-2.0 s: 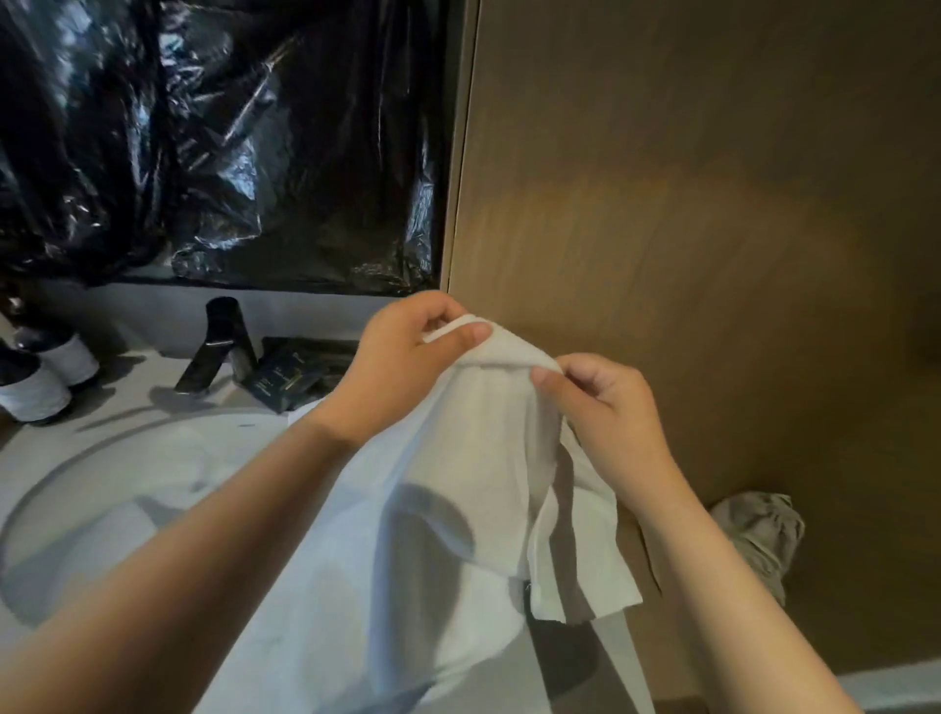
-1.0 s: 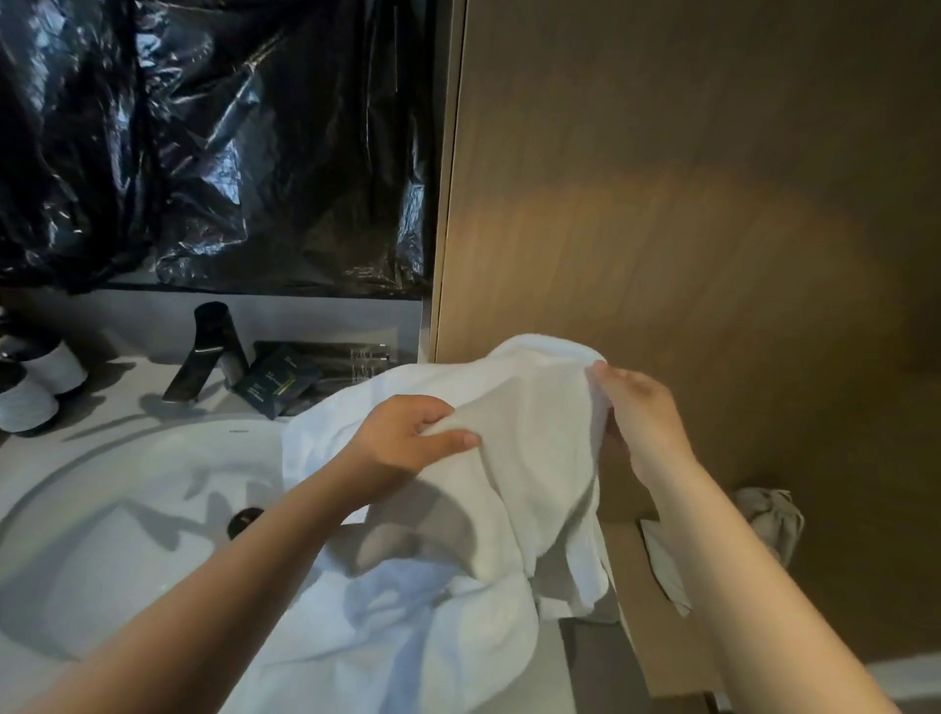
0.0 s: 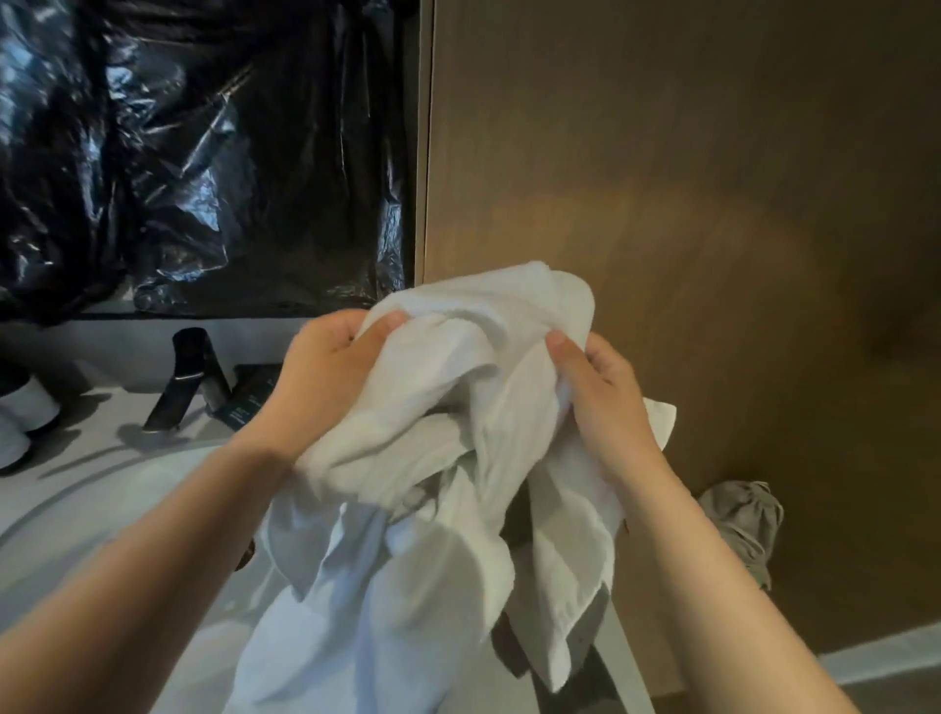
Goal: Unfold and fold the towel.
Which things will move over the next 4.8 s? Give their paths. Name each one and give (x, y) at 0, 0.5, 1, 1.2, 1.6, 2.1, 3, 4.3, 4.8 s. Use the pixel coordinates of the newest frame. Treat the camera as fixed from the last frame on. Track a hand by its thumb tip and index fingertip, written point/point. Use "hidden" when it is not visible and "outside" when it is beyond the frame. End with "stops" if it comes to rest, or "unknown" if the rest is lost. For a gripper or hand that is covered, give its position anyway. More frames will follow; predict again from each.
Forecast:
white hand towel: (470, 427) (490, 481) (477, 506) (477, 498) (507, 505) (541, 517) (498, 334) (534, 258) (519, 300)
left hand: (396, 311)/(377, 364) (410, 385)/(404, 397) (419, 472)/(391, 452) (424, 543)/(392, 529) (382, 501)/(359, 495) (346, 459)/(305, 483) (278, 93)/(288, 96) outside outside/(420, 42)
right hand: (551, 334)/(539, 359) (546, 355)/(549, 394) (517, 484)/(526, 469) (519, 468)/(518, 465) (584, 413)/(580, 444) (623, 377)/(619, 399) (737, 42)/(739, 98) (614, 109)/(621, 164) (637, 233)/(661, 270)

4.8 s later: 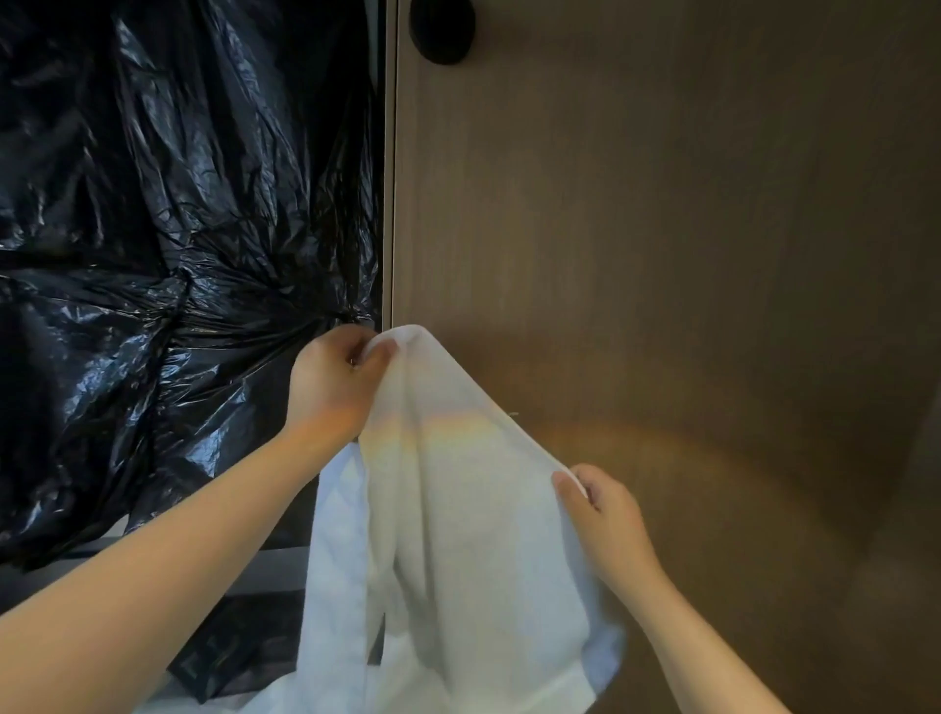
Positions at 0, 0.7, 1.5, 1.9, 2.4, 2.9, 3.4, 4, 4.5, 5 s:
white hand towel: (456, 545) (502, 560) (535, 538) (486, 569) (493, 652) outside outside outside outside outside
left hand: (381, 338)/(377, 360) (487, 404)/(481, 415) (473, 346)/(468, 364) (500, 400)/(481, 380) (443, 561)/(419, 548) (359, 628)/(355, 670) (357, 607)/(368, 623) (405, 597)/(426, 597) (411, 609)/(442, 616) (416, 614)/(437, 602)
right hand: (557, 474)/(578, 510) (532, 394)/(545, 414) (625, 316)/(597, 326) (576, 402)/(565, 424) (546, 488)/(536, 497) (489, 598)/(480, 620) (472, 605)/(466, 621) (432, 600)/(433, 626) (435, 598)/(434, 604) (437, 593)/(427, 604)

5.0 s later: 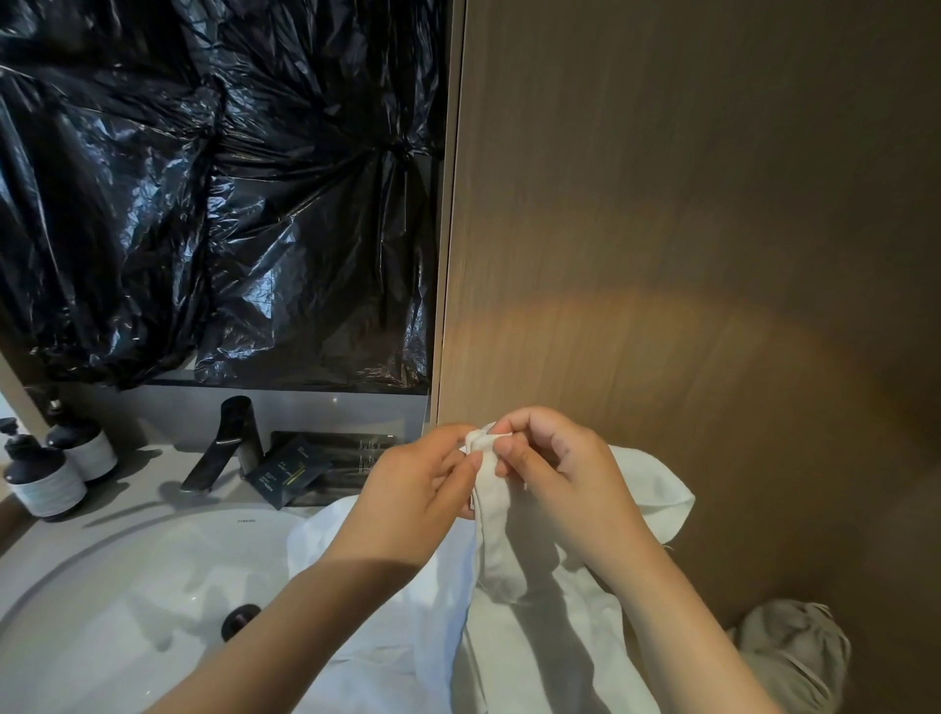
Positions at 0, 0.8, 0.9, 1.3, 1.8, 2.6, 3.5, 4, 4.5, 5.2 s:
white hand towel: (544, 589) (527, 563) (523, 553) (491, 521) (468, 436) (515, 332) (517, 335) (516, 380) (515, 422) (539, 448)
left hand: (475, 453)/(496, 445) (430, 409)/(442, 417) (421, 396)/(432, 408) (398, 344)/(411, 354) (340, 234)/(340, 265) (331, 116)/(320, 155) (351, 108)/(358, 163) (495, 196)/(498, 223) (538, 270)/(558, 271) (529, 355)/(527, 360)
right hand: (497, 437)/(488, 445) (546, 499)/(557, 524) (556, 493)/(574, 528) (601, 461)/(644, 497) (654, 349)/(713, 398) (760, 149)/(765, 164) (742, 189)/(777, 217) (612, 245)/(603, 220) (573, 282)/(566, 291) (581, 306)/(564, 317)

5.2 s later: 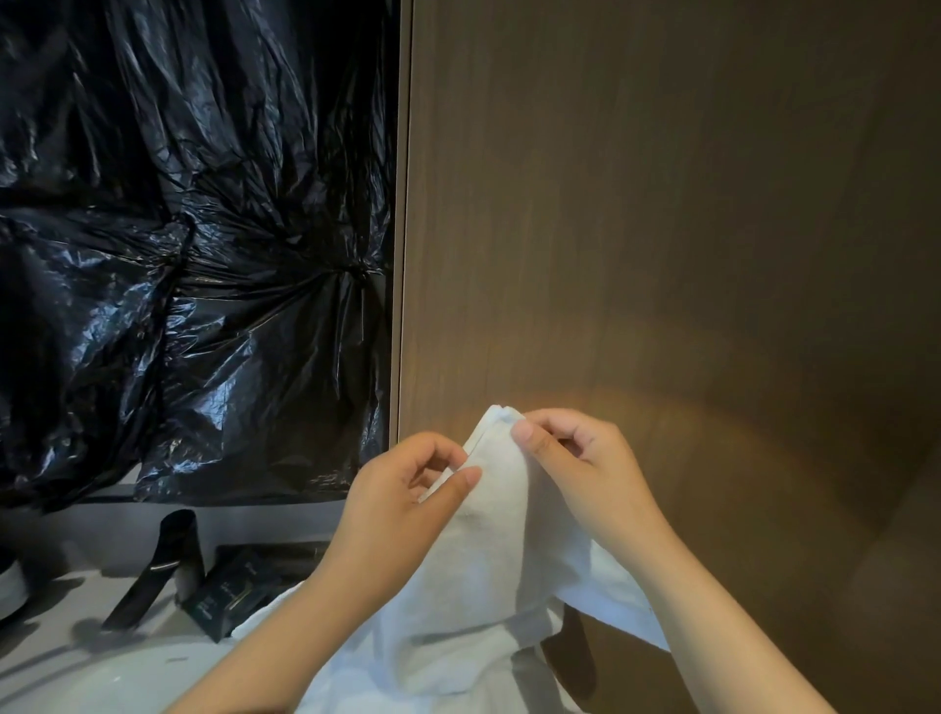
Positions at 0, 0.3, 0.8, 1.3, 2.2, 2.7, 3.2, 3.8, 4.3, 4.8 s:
white hand towel: (485, 567) (497, 584) (515, 555) (568, 499) (557, 463) (543, 486) (504, 511) (493, 534) (506, 573) (526, 584)
left hand: (472, 469)/(470, 475) (485, 473)/(482, 480) (480, 494)/(448, 521) (448, 457)/(413, 501) (398, 298)/(371, 327) (385, 305)/(382, 298) (471, 342)/(468, 335) (497, 416)/(491, 413) (513, 441)/(515, 435) (533, 468)/(518, 484)
right hand: (517, 421)/(503, 431) (510, 425)/(491, 418) (594, 354)/(583, 368) (666, 262)/(652, 272) (766, 278)/(764, 293) (744, 311)/(749, 325) (624, 360)/(635, 346) (545, 394)/(552, 430) (536, 398)/(533, 421) (593, 378)/(584, 397)

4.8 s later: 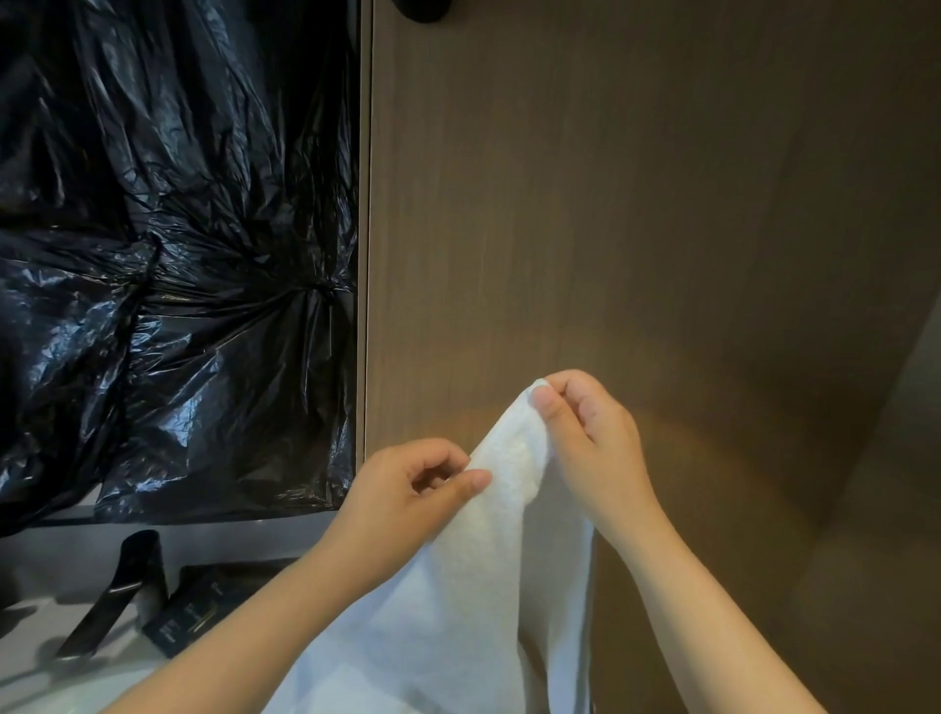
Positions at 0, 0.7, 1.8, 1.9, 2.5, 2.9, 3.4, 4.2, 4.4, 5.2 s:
white hand towel: (478, 581) (546, 549) (518, 501) (516, 502) (517, 501) (504, 600) (491, 671) outside outside outside
left hand: (485, 474)/(472, 489) (416, 494)/(396, 523) (345, 326)/(333, 330) (342, 327)/(327, 333) (370, 318)/(393, 314) (390, 440)/(394, 451) (385, 549)/(392, 553) (415, 611)/(421, 594) (405, 625)/(409, 605) (415, 654)/(413, 615)
right hand: (540, 389)/(531, 407) (648, 317)/(638, 334) (708, 312)/(690, 336) (704, 317)/(687, 343) (704, 311)/(679, 352) (632, 436)/(626, 465) (600, 539)/(599, 557) (446, 616)/(449, 563) (448, 618)/(435, 583) (430, 625)/(449, 644)

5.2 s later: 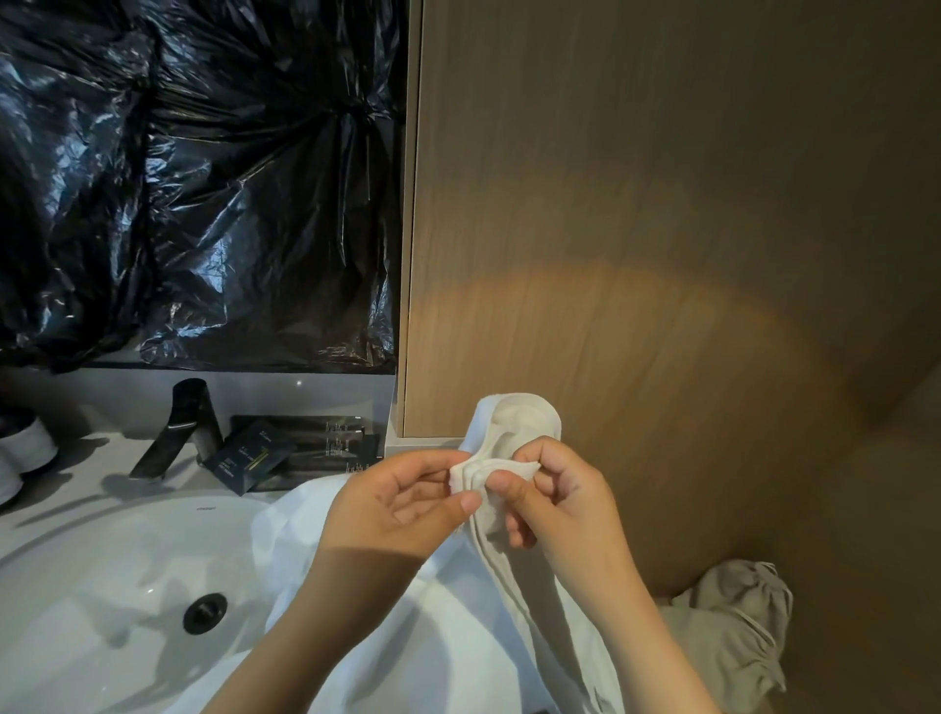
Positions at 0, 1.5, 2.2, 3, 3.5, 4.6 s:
white hand towel: (529, 574) (526, 573) (531, 575) (523, 470) (536, 328) (530, 365)
left hand: (475, 497)/(472, 463) (446, 463)/(466, 426) (425, 452)/(445, 419) (442, 307)/(452, 269) (444, 119)/(448, 64) (441, 313)/(440, 314)
right hand: (489, 473)/(508, 491) (567, 465)/(569, 485) (611, 452)/(625, 472) (633, 321)/(636, 337) (699, 120)/(690, 94) (537, 120)/(539, 174)

